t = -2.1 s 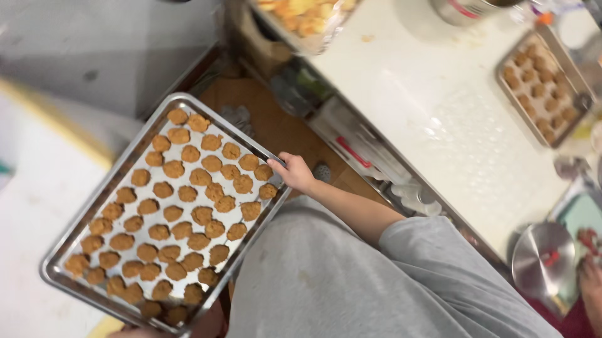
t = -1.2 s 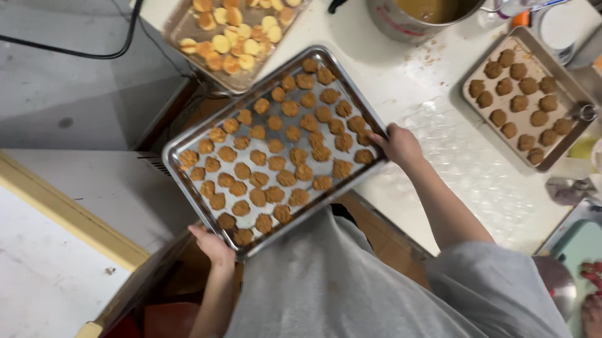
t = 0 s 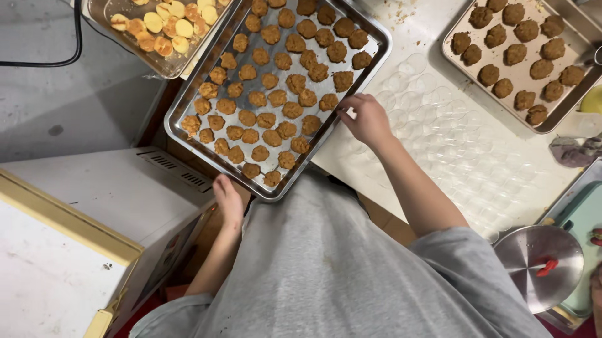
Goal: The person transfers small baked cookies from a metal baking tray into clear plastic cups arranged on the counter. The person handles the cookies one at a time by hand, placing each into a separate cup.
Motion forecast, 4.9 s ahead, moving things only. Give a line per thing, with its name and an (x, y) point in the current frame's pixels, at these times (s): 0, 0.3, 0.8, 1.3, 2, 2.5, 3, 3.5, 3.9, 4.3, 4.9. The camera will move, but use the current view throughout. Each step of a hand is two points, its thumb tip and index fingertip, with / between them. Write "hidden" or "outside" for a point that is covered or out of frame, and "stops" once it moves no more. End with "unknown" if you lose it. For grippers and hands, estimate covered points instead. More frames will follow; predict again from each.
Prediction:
small brown cookie: (328, 101) (328, 101) (322, 96) (463, 60) (451, 70) (432, 78) (428, 78) stops
small brown cookie: (342, 81) (342, 81) (342, 81) (342, 81) (342, 81) (342, 81) (342, 81) (342, 81) (389, 77) (417, 69) (462, 71)
left hand: (222, 176)/(224, 173) (215, 163)/(216, 154) (228, 149)/(235, 143) (275, 146)/(282, 142) (285, 144)/(291, 140) (285, 144)/(292, 140) (280, 147)/(287, 144) (280, 151)/(287, 147) (275, 155)/(282, 150) stops
right hand: (340, 114)/(341, 108) (319, 110)/(325, 98) (327, 118)/(326, 111) (431, 73)/(437, 59) (433, 86)/(435, 72) (415, 93)/(419, 81) (414, 90)/(420, 90) (410, 88)/(414, 85) (353, 100)/(351, 82) (366, 97)/(365, 84) (408, 99)/(407, 83)

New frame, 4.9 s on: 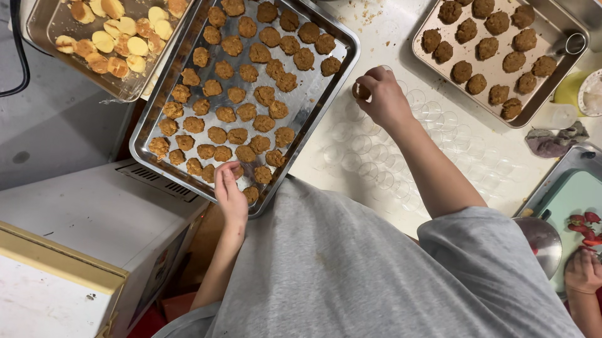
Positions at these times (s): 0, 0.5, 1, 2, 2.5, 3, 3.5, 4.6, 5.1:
small brown cookie: (284, 136) (284, 136) (284, 136) (284, 136) (284, 136) (284, 136) (280, 141) (350, 118) (348, 115)
left hand: (226, 170)/(237, 165) (226, 170)/(238, 165) (224, 172)/(236, 168) (224, 173)/(236, 168) (226, 174)/(236, 169) (226, 175)/(236, 170) (214, 184)/(225, 178) stops
right hand: (360, 101)/(357, 84) (362, 104)/(356, 97) (368, 101)/(363, 96) (369, 101)/(370, 97) (359, 111)/(367, 107) (348, 117)/(361, 102) (287, 151)/(275, 135) (348, 125)/(343, 112) (349, 134)/(345, 120)

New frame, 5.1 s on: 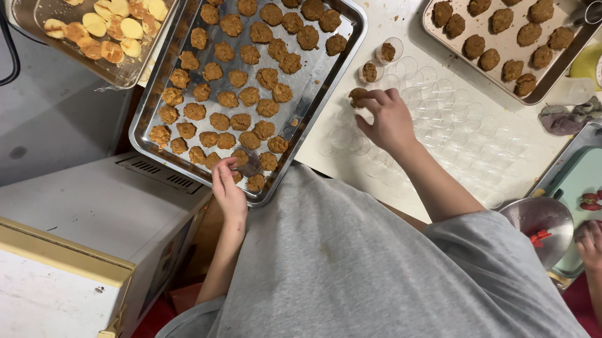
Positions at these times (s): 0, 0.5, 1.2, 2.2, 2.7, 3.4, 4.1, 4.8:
small brown cookie: (277, 145) (277, 145) (277, 145) (277, 145) (277, 145) (277, 145) (279, 144) (349, 119)
left hand: (223, 166)/(234, 160) (225, 165)/(236, 159) (223, 164)/(235, 159) (222, 161)/(233, 156) (229, 156)/(240, 151) (244, 156)/(238, 147) (237, 151)/(235, 143) (239, 150)/(237, 141)
right hand: (359, 118)/(355, 102) (354, 123)/(358, 103) (349, 127)/(364, 109) (341, 122)/(351, 95) (340, 119)/(355, 99) (269, 165)/(263, 147) (279, 152)/(273, 143) (349, 127)/(345, 115)

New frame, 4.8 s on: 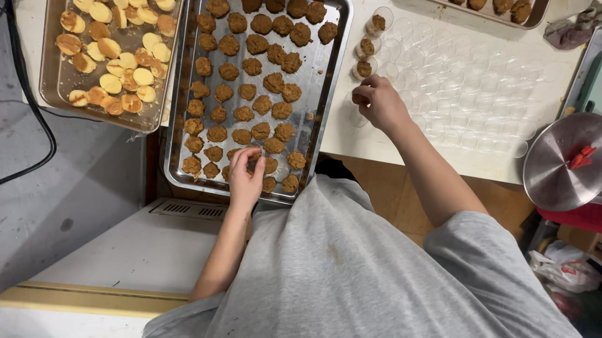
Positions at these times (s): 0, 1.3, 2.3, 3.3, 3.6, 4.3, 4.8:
small brown cookie: (295, 161) (295, 161) (295, 161) (295, 161) (295, 161) (293, 159) (358, 118)
left hand: (262, 158)/(258, 151) (261, 163)/(256, 157) (259, 165)/(255, 158) (258, 169)/(252, 161) stops
right hand: (361, 104)/(354, 94) (341, 114)/(354, 100) (352, 106)/(360, 101) (363, 96)/(365, 94) (346, 117)/(344, 106) (304, 160)/(291, 157) (360, 123)/(355, 108)

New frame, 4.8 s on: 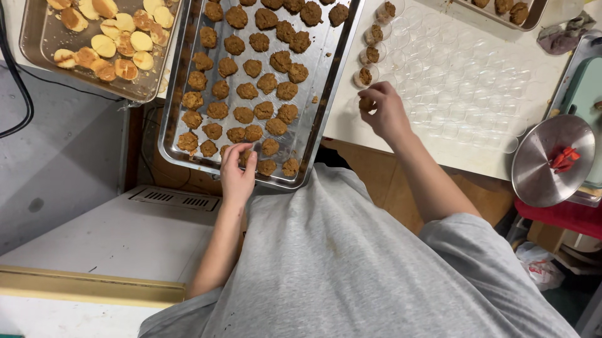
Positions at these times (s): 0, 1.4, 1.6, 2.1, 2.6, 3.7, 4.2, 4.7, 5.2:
small brown cookie: (291, 166) (291, 166) (291, 166) (291, 166) (291, 166) (291, 166) (291, 166) (287, 162) (306, 152)
right hand: (363, 112)/(360, 96) (347, 121)/(357, 102) (345, 119)/(355, 103) (350, 116)/(360, 103) (350, 117)/(361, 106) (352, 118)/(360, 104) (303, 158)/(301, 144) (293, 170)/(281, 159) (302, 161)/(296, 152)

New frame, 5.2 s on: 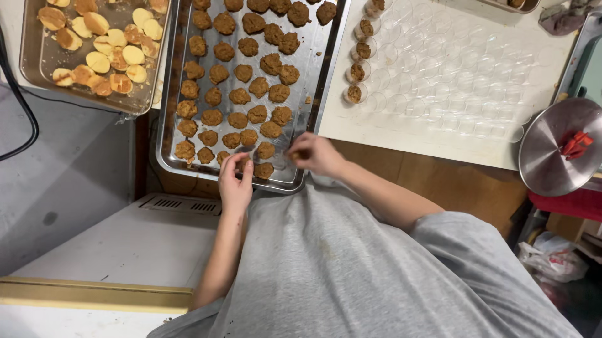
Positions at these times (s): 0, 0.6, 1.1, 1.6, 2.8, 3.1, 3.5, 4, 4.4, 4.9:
small brown cookie: (300, 155) (379, 102) (373, 100) (372, 102) (368, 105) (368, 107) (371, 107) stops
left hand: (251, 163)/(247, 156) (254, 158)/(251, 151) (257, 157)/(253, 151) (258, 157)/(254, 150) (259, 157)/(255, 150) (259, 156)/(256, 149) (257, 156)/(253, 149) (259, 155)/(254, 148) (262, 158)/(257, 150) (276, 152)/(272, 135)
right hand: (299, 164)/(292, 155) (376, 109)/(372, 97) (358, 124)/(366, 106) (361, 126)/(368, 108) (360, 124)/(374, 116) (354, 125)/(365, 115) (360, 120)/(372, 116) (306, 135)/(301, 122) (284, 136)/(273, 124) (291, 137)/(280, 126)

